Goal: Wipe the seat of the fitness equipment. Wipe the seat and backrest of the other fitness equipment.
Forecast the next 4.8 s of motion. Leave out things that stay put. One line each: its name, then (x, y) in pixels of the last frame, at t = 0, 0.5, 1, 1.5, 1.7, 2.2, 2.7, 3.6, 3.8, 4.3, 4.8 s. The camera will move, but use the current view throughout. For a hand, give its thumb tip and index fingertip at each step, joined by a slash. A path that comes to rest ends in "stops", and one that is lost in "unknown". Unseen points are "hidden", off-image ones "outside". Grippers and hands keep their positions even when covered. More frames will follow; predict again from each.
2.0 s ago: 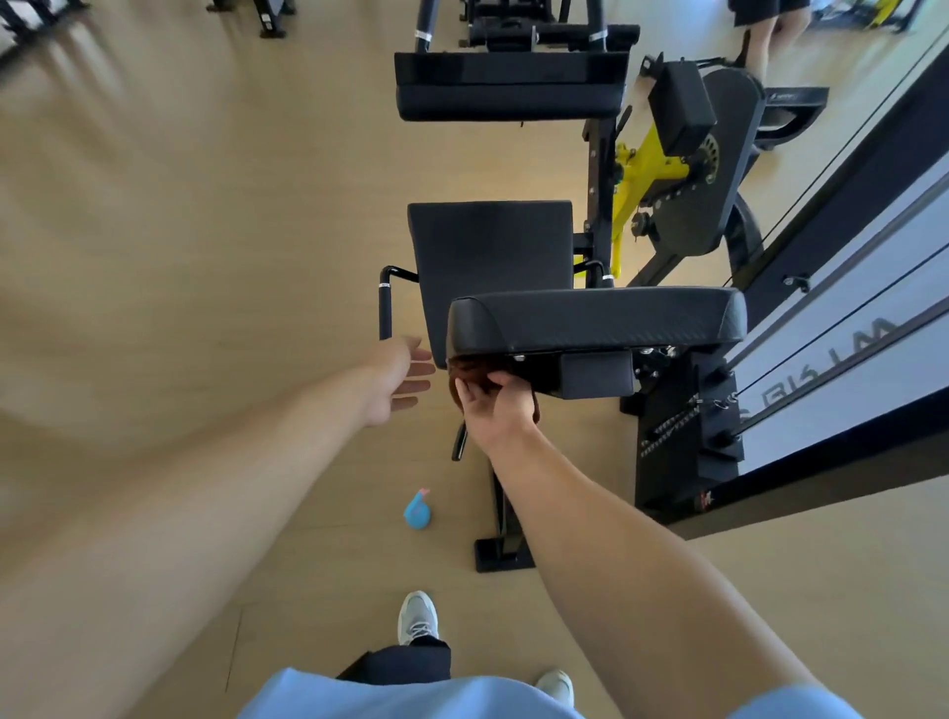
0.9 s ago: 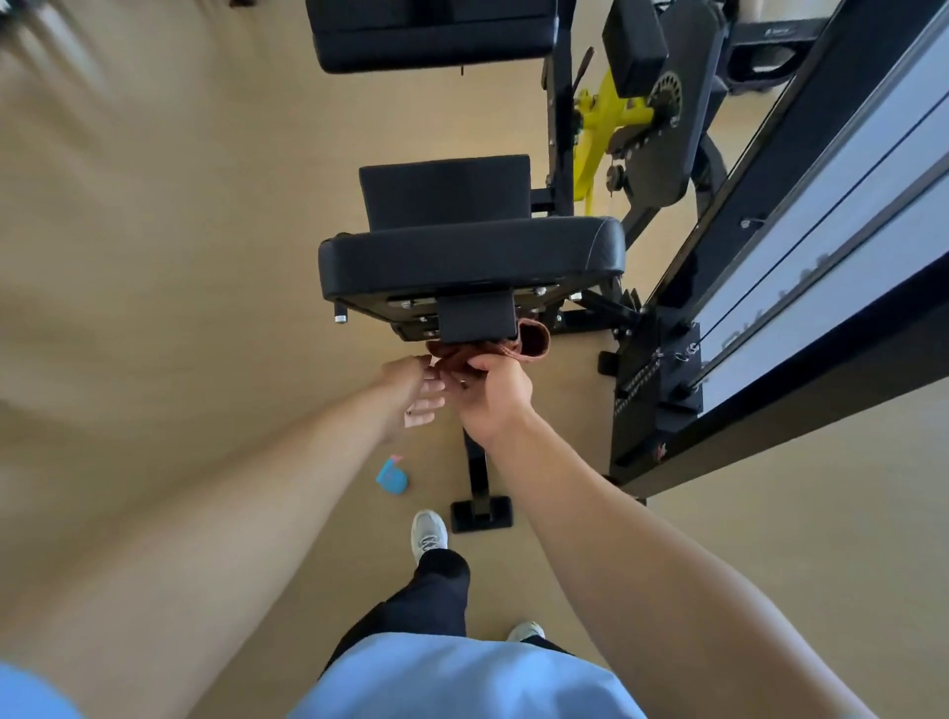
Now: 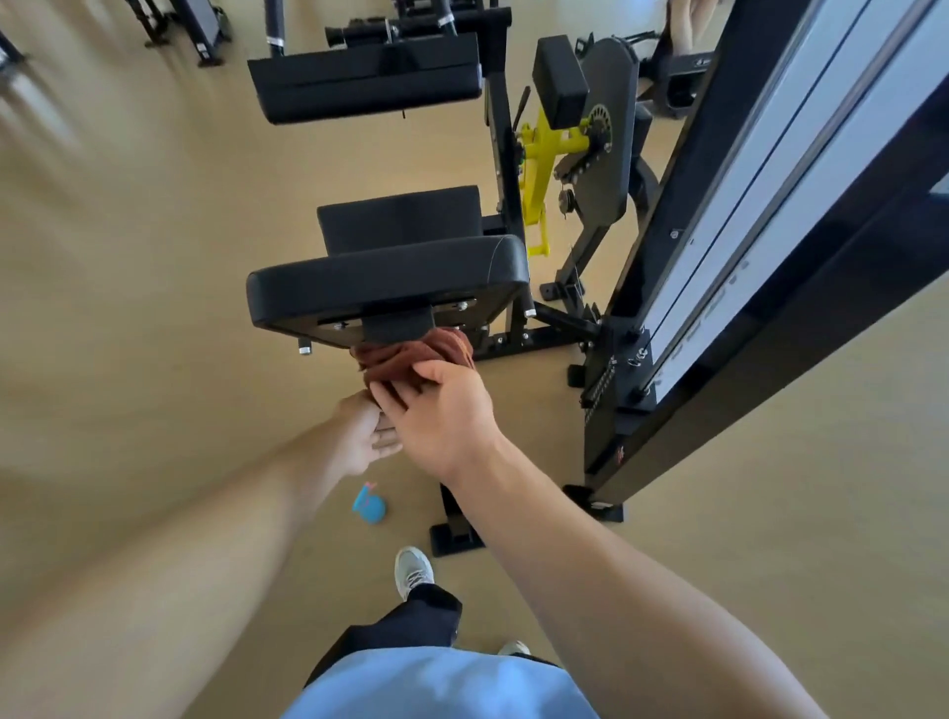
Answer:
brown towel: (412, 356) (425, 372) (471, 338) (480, 321) (476, 322) (470, 336) (482, 335) (242, 690) outside outside outside
left hand: (386, 390)/(404, 398) (374, 381)/(391, 388) (401, 392)/(410, 398) (415, 397)/(426, 402) (436, 395)/(448, 396) (398, 389)/(413, 388) (421, 401)/(439, 402) (166, 642)/(194, 609) outside outside outside
right hand: (411, 382)/(394, 367) (426, 389)/(421, 360) (456, 351)/(461, 331) (478, 342)/(470, 317) (481, 338)/(478, 311) (469, 345)/(470, 332) (494, 361)/(474, 338) (246, 699)/(216, 670) outside outside outside

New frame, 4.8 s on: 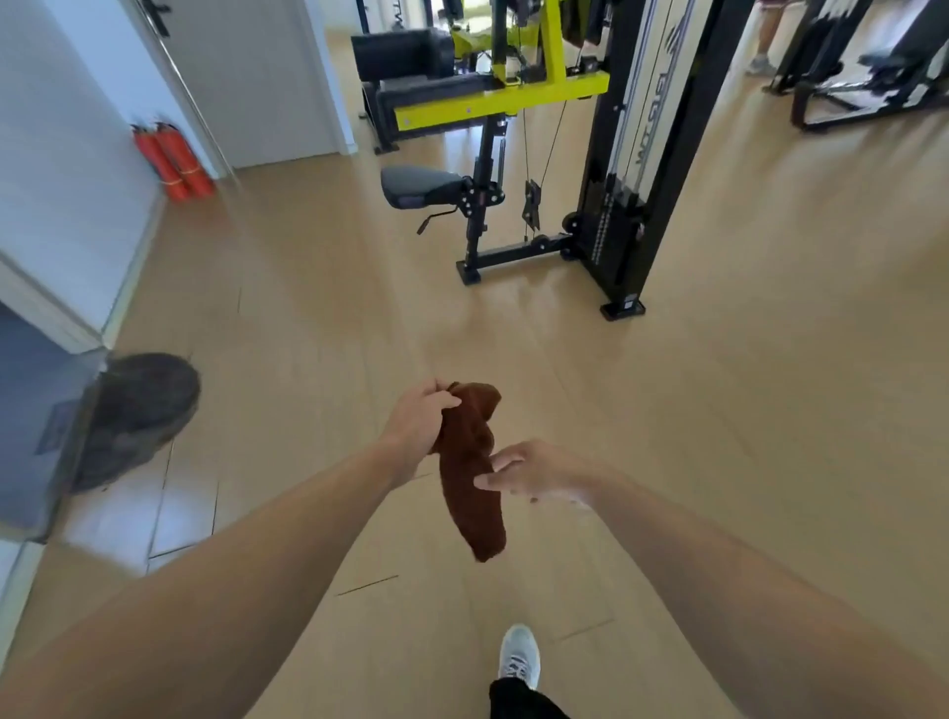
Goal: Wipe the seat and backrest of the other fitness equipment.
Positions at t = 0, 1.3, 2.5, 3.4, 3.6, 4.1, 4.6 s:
brown towel: (472, 463) (347, 103) (424, 44) (421, 47) (430, 58) (430, 64) (441, 78)
left hand: (454, 409)/(460, 405) (339, 74)/(347, 84) (418, 25)/(428, 23) (432, 50)/(438, 49) (426, 64)/(433, 63) (430, 60)/(438, 61) (427, 77)/(436, 83)
right hand: (474, 485)/(485, 474) (345, 68)/(347, 83) (420, 45)/(437, 26) (424, 34)/(437, 32) (423, 57)/(430, 60) (421, 63)/(427, 65) (422, 89)/(433, 87)

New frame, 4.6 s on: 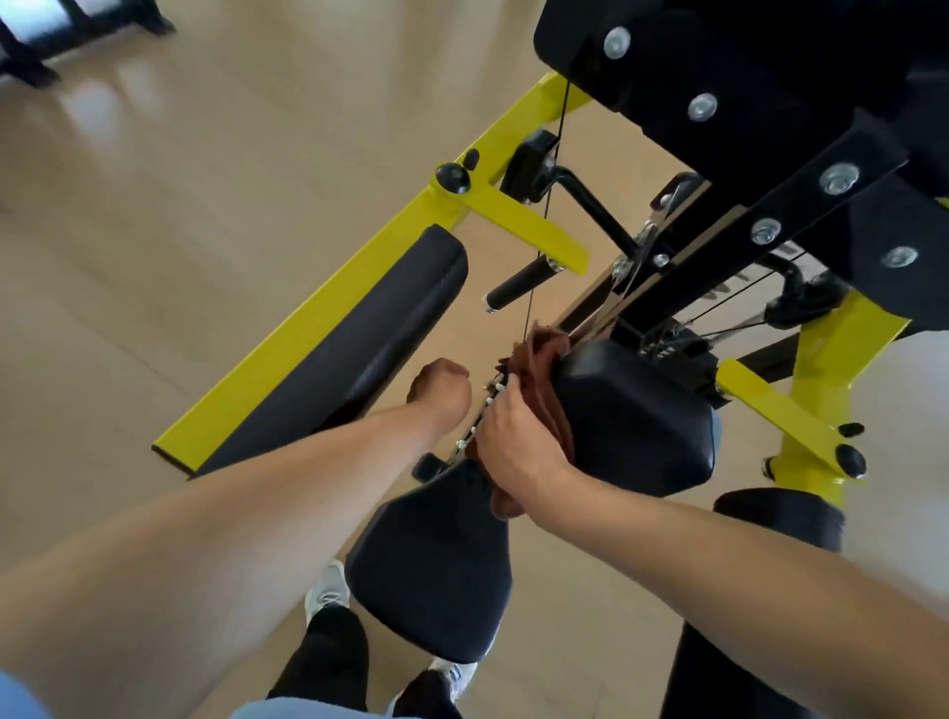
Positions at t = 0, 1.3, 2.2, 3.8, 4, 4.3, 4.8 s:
brown towel: (540, 403) (591, 510) (569, 405) (596, 514) (570, 517) (576, 559) (695, 507)
left hand: (453, 381)/(467, 373) (763, 380)/(734, 393) (513, 358)/(527, 380) (432, 461)/(440, 466) (474, 405)/(483, 409) (664, 320)/(652, 318) (729, 375)/(687, 363)
right hand: (500, 456)/(505, 418) (644, 501)/(622, 483) (542, 455)/(513, 410) (571, 564)/(531, 541) (554, 535)/(545, 531) (629, 516)/(615, 517) (728, 472)/(693, 463)

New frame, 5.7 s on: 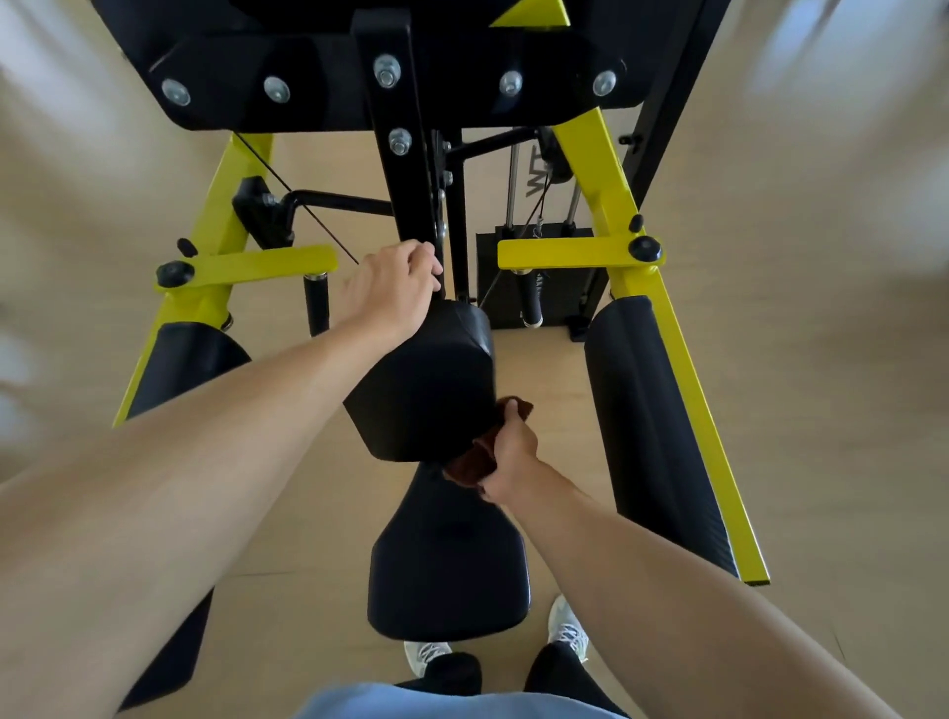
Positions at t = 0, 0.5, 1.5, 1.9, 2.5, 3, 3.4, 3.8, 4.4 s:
brown towel: (482, 452) (514, 361) (350, 330) (333, 341) (320, 359) (361, 413) (363, 411) (427, 452) (392, 326)
left hand: (422, 239)/(439, 270) (361, 239)/(396, 254) (267, 361)/(308, 374) (272, 314)/(312, 329) (299, 424)/(341, 429) (299, 485)/(337, 484) (310, 483)/(344, 480) (321, 473)/(350, 477) (278, 222)/(327, 248)
right hand: (503, 399)/(482, 418) (485, 348)/(509, 327) (312, 413)/(319, 387) (333, 385)/(320, 343) (330, 422)/(314, 392) (359, 464)/(367, 444) (367, 473)/(374, 454) (448, 489)/(416, 486) (397, 371)/(379, 322)

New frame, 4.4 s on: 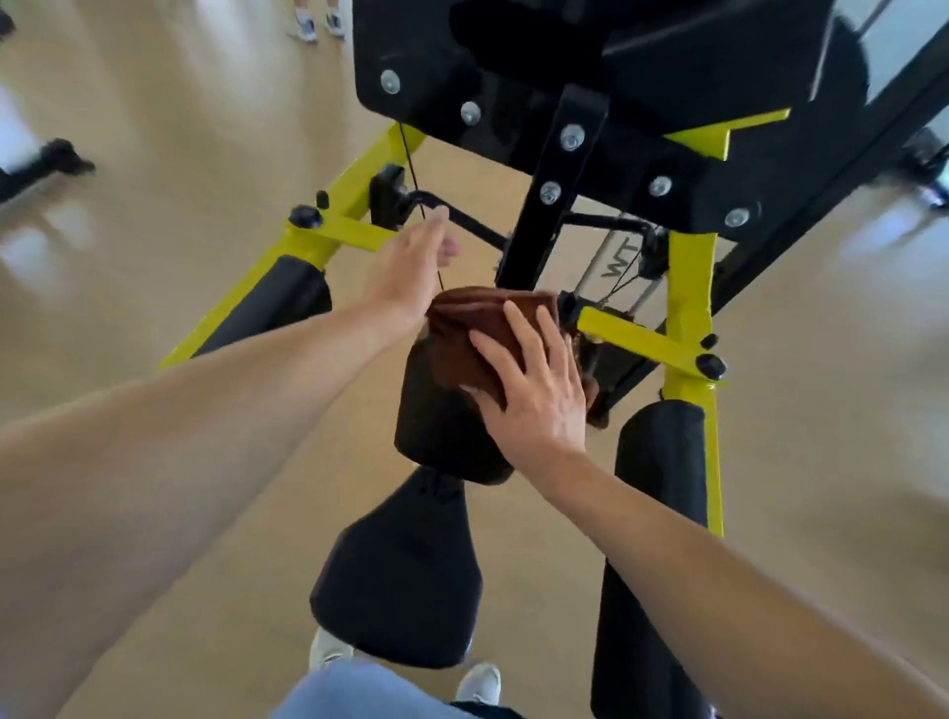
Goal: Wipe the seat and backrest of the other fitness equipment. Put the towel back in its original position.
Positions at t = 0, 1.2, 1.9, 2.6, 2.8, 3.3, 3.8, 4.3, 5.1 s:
brown towel: (489, 338) (485, 490) (434, 491) (467, 520) (484, 654) outside outside outside outside
left hand: (442, 214)/(463, 251) (398, 416)/(416, 420) (393, 468)/(401, 476) (352, 515)/(356, 526) (393, 571)/(398, 582) outside outside outside outside
right hand: (475, 378)/(480, 330) (525, 473)/(503, 462) (441, 471)/(451, 469) (470, 518)/(480, 512) (490, 646)/(495, 631) outside outside outside outside

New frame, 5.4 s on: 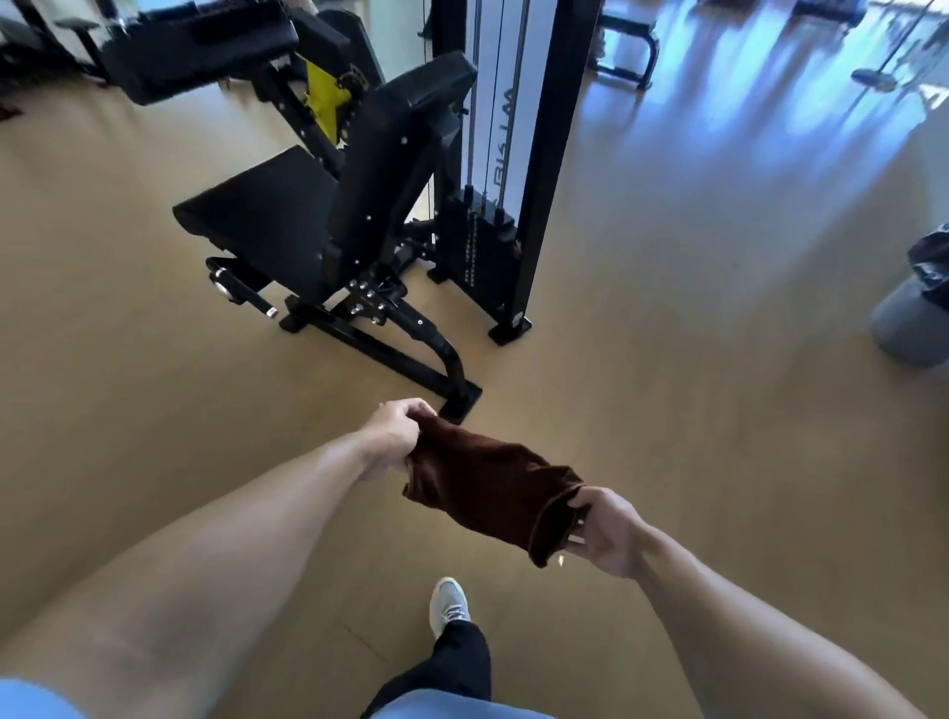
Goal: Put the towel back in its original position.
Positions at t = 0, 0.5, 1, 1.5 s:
brown towel: (491, 486) (517, 244) (502, 240) (449, 304)
left hand: (407, 426)/(440, 428) (493, 237)/(524, 241) (493, 200)/(486, 202) (433, 314)/(430, 311)
right hand: (573, 511)/(553, 500) (536, 288)/(537, 321) (515, 278)/(517, 273) (475, 297)/(469, 287)

